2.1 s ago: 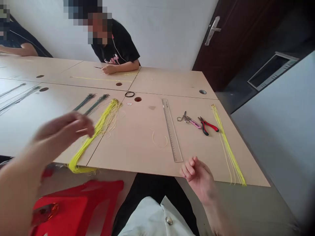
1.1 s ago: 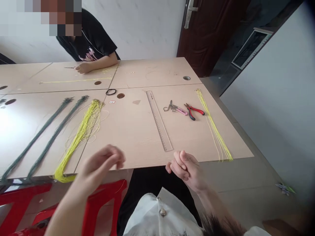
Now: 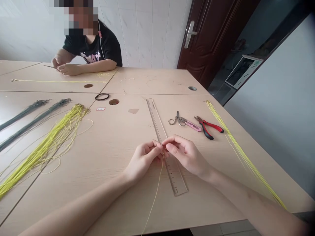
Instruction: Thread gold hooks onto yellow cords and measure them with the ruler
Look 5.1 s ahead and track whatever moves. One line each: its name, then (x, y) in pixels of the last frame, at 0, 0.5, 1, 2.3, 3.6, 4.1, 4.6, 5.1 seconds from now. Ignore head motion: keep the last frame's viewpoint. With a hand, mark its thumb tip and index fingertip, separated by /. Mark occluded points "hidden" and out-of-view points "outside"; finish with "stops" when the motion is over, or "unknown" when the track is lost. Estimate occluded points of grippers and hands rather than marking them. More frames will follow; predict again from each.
single yellow cord with gold hook: (156, 195) (156, 194) (158, 192) (151, 198) (134, 170) (82, 75) (108, 99) (130, 118)
left hand: (164, 144)/(162, 153) (164, 148)/(165, 156) (169, 153)/(172, 160) (166, 156)/(164, 161) (138, 124)/(137, 129) unknown
right hand: (167, 144)/(163, 146) (169, 149)/(170, 156) (168, 146)/(169, 151) (174, 149)/(173, 154) (194, 135)/(197, 141) (175, 135)/(173, 140) (175, 135)/(172, 138) (174, 135)/(173, 141)

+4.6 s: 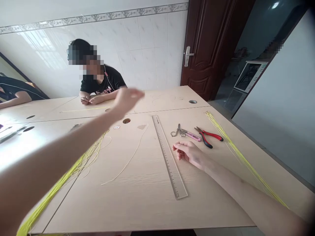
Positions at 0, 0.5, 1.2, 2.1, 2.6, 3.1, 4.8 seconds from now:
single yellow cord with gold hook: (123, 121) (138, 133) (137, 148) (137, 148) (137, 148) (137, 148) (138, 151)
right hand: (174, 145)/(172, 148) (172, 145)/(172, 150) (165, 159)/(175, 166) (165, 169)/(178, 169) (173, 158)/(170, 164) (168, 169)/(169, 135) (170, 151)/(169, 154)

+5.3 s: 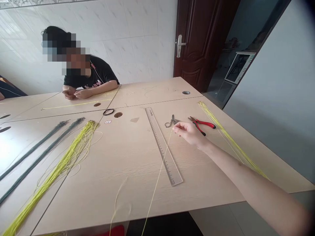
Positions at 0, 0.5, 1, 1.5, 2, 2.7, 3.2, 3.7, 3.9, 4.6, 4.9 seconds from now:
clear plastic ruler: (162, 144) (162, 144) (162, 144) (162, 144) (162, 144) (162, 146) (168, 178) (220, 175) (261, 173) (200, 145) (195, 147)
single yellow cord with gold hook: (155, 189) (147, 196) (152, 183) (153, 181) (153, 181) (148, 183) (147, 185) (147, 188) (149, 192) (152, 177) (151, 173)
right hand: (172, 128)/(172, 129) (165, 138)/(165, 140) (165, 145)/(163, 149) (163, 146)/(162, 146) (164, 147)/(164, 152) (162, 159)/(157, 152) (187, 215)/outside unknown

